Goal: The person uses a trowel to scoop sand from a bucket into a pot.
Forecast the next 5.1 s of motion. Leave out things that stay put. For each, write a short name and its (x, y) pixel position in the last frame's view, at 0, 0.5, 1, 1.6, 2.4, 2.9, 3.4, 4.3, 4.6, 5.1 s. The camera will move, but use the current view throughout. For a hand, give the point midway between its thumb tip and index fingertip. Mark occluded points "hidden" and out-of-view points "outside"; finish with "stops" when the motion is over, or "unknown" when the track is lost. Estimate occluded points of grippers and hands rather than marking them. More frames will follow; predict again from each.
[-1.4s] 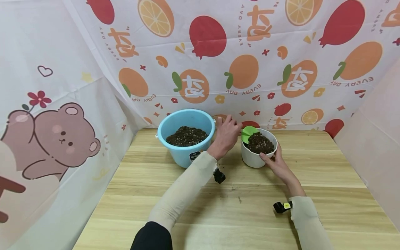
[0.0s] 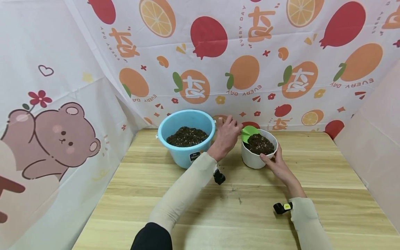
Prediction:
green plastic trowel: (248, 132) (249, 132) (250, 131) (253, 130) (253, 126) (250, 121) (239, 113) (210, 112) (201, 114) (187, 120)
left hand: (231, 129) (230, 128) (230, 126) (231, 125) (230, 121) (227, 115) (214, 109) (188, 111) (177, 114) (164, 119)

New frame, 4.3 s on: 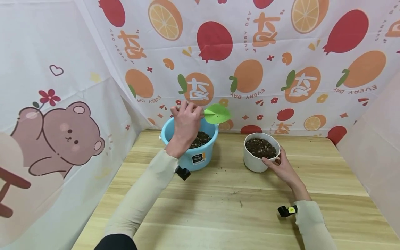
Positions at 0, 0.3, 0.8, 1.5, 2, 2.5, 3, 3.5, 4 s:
green plastic trowel: (214, 114) (205, 116) (191, 121) (185, 127) (185, 131) (185, 134) (183, 138) (186, 139) hidden
left hand: (193, 112) (182, 115) (169, 120) (163, 125) (163, 128) (160, 129) (162, 132) (166, 133) unknown

